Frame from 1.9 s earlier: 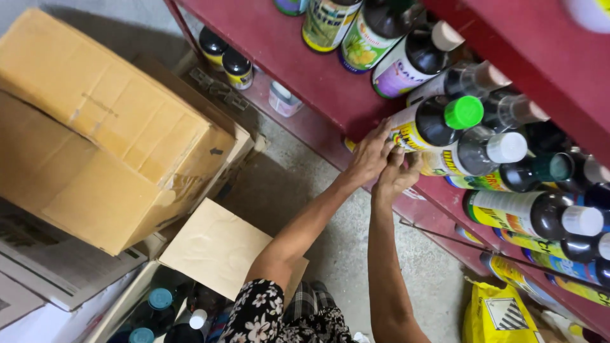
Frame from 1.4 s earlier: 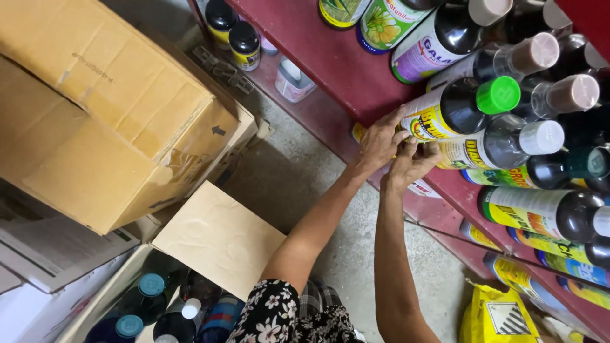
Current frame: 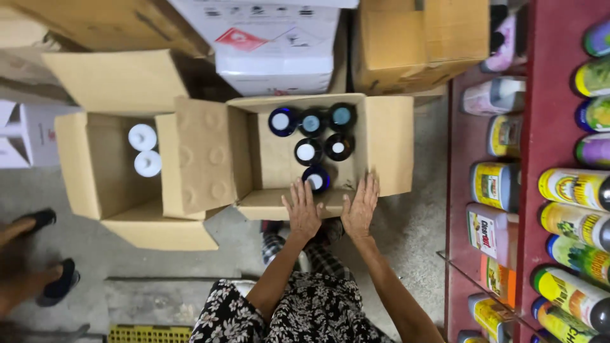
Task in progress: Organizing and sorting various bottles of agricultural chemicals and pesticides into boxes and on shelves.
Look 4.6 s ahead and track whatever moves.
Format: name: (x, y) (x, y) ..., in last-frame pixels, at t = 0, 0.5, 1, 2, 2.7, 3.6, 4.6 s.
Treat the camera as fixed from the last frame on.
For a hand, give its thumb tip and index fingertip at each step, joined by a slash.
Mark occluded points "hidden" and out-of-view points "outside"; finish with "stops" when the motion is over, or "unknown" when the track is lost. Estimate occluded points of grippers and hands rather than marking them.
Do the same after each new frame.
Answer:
blue-label Bridge bottle with grey cap: (315, 178) (315, 178) (328, 183) (313, 184) (394, 319) outside outside
left hand: (320, 201)/(305, 181) (300, 216)/(304, 196) (301, 203)/(303, 195) (282, 172)/(315, 174) (386, 305)/(418, 316) (425, 338)/outside outside
right hand: (346, 195)/(364, 176) (316, 195)/(330, 173) (332, 190)/(345, 177) (275, 199)/(313, 165) outside outside outside

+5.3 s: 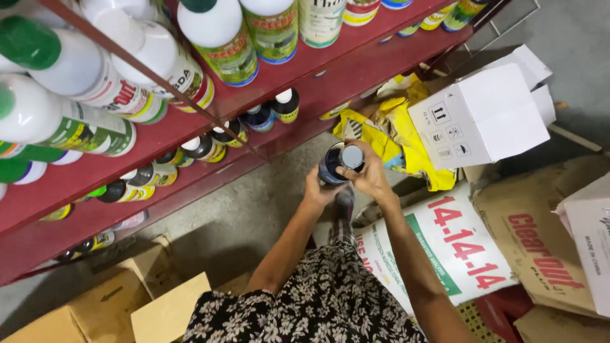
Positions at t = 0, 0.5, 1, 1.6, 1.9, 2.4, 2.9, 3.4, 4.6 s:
blue-label Bridge bottle with grey cap: (339, 164) (344, 138) (345, 106) (338, 112) (330, 112) stops
green-label Agrobon bottle with dark green cap: hidden hidden hidden hidden (333, 65) (322, 58) (306, 72) (298, 74) (314, 91)
left hand: (317, 164)/(330, 160) (324, 150)/(336, 146) (328, 130)/(337, 123) (346, 125)/(322, 120) (338, 122)/(316, 117) (332, 118)/(308, 117) (333, 119)/(310, 118) (333, 116)/(309, 115) (325, 123)/(324, 121)
right hand: (338, 170)/(348, 145) (343, 146)/(350, 120) (342, 112)/(344, 89) (332, 106)/(331, 88) (336, 95)/(337, 75) (331, 80)/(334, 63) (319, 93)/(319, 76) (316, 88)/(314, 73) (342, 61)/(363, 45)

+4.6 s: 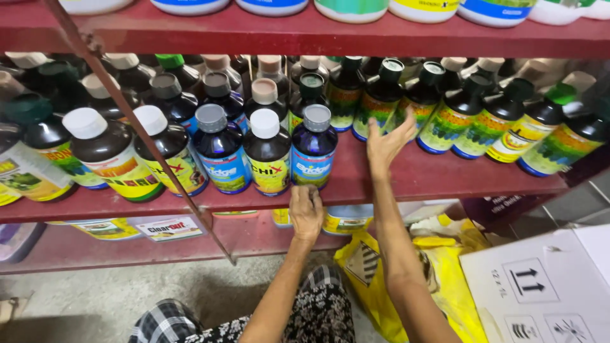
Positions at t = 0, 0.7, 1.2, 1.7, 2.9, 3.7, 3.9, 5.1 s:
green-label Agrobon bottle with dark green cap: (376, 102) (366, 121) (353, 119) (345, 100) stops
green-label Agrobon bottle with dark green cap: (417, 101) (417, 101) (417, 101) (413, 103) (355, 145) (350, 147) (350, 145) (352, 154)
green-label Agrobon bottle with dark green cap: (451, 119) (451, 119) (451, 119) (451, 119) (451, 119) (451, 119) (451, 119) (464, 106)
left hand: (313, 191)/(313, 188) (310, 190)/(310, 187) (322, 199)/(322, 196) (391, 200)/(384, 173) (358, 194)/(348, 173) (353, 200)/(342, 179) (355, 196)/(350, 180) (438, 143)/(412, 118)
right hand: (372, 120)/(410, 106) (369, 95)/(393, 80) (349, 98)/(372, 84) (409, 81)/(451, 66) (365, 140)/(387, 109) (347, 180)/(368, 153) (355, 177)/(369, 151) (426, 134)/(471, 131)

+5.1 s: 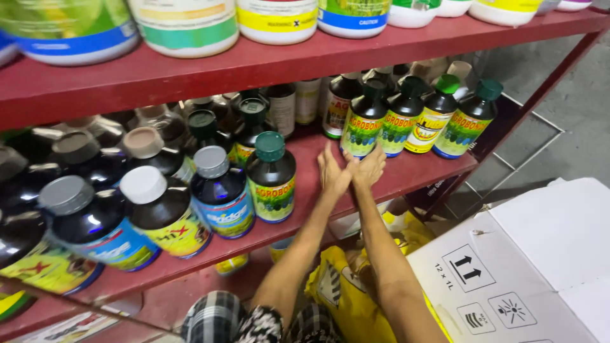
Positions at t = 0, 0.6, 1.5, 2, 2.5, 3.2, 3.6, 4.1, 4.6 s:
green-label Agrobon bottle with dark green cap: (363, 124) (339, 127) (295, 130) (279, 135) (279, 135) (279, 135) (279, 135) (279, 135) hidden
green-label Agrobon bottle with dark green cap: (400, 120) (400, 120) (400, 120) (402, 126) (380, 142) (316, 160) (308, 160) stops
left hand: (355, 158)/(327, 139) (352, 158)/(317, 136) (323, 171)/(303, 161) (356, 197)/(354, 188) (350, 190)/(347, 177) (322, 214)/(323, 199) (324, 212)/(317, 193) (316, 222)/(316, 205) (303, 271)/(299, 237)
right hand: (344, 152)/(380, 141) (343, 157)/(353, 142) (379, 151)/(406, 147) (377, 147)/(420, 141) (364, 169)/(397, 152) (315, 196)/(327, 167) (316, 203)/(324, 168) (324, 193)/(319, 179) (325, 188)/(326, 183)

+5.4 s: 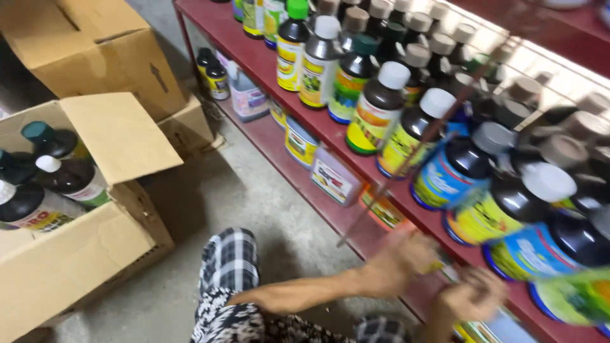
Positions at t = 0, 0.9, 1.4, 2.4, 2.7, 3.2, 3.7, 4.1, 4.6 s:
dark Agro bottle with white cap: (33, 207) (33, 207) (33, 207) (33, 207) (33, 207) (33, 207) (33, 207) (33, 207) (71, 180)
left hand: (415, 275)/(427, 266) (247, 172)/(263, 165) (151, 173)/(177, 165) outside outside outside outside outside outside
right hand: (475, 277)/(476, 274) (246, 168)/(247, 156) (153, 166)/(151, 150) outside outside outside outside outside outside

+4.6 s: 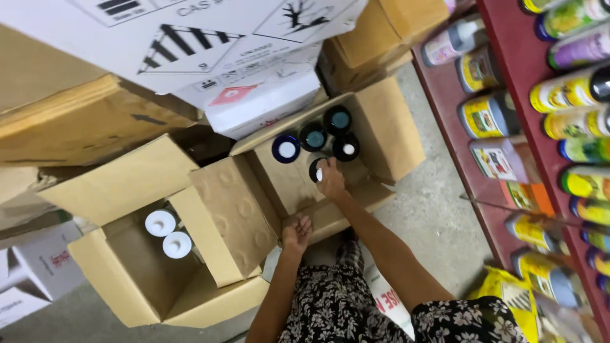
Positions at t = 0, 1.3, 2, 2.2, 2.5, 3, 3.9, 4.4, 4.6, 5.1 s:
dark Agro bottle with white cap: (321, 171) (408, 275) (465, 281) (468, 273) (461, 249) (499, 197) (547, 108) (562, 99) (545, 108) (542, 108)
left hand: (299, 215)/(300, 218) (384, 281)/(412, 282) (461, 281)/(478, 277) (468, 269)/(485, 271) (443, 235)/(460, 244) (460, 187)/(473, 189) (533, 114)/(531, 109) (554, 111)/(549, 98) (545, 102)/(548, 103) (543, 115)/(540, 113)
right hand: (322, 176)/(319, 164) outside outside outside (575, 323)/outside outside outside outside (540, 129)/(541, 124) (529, 124)/(527, 122)

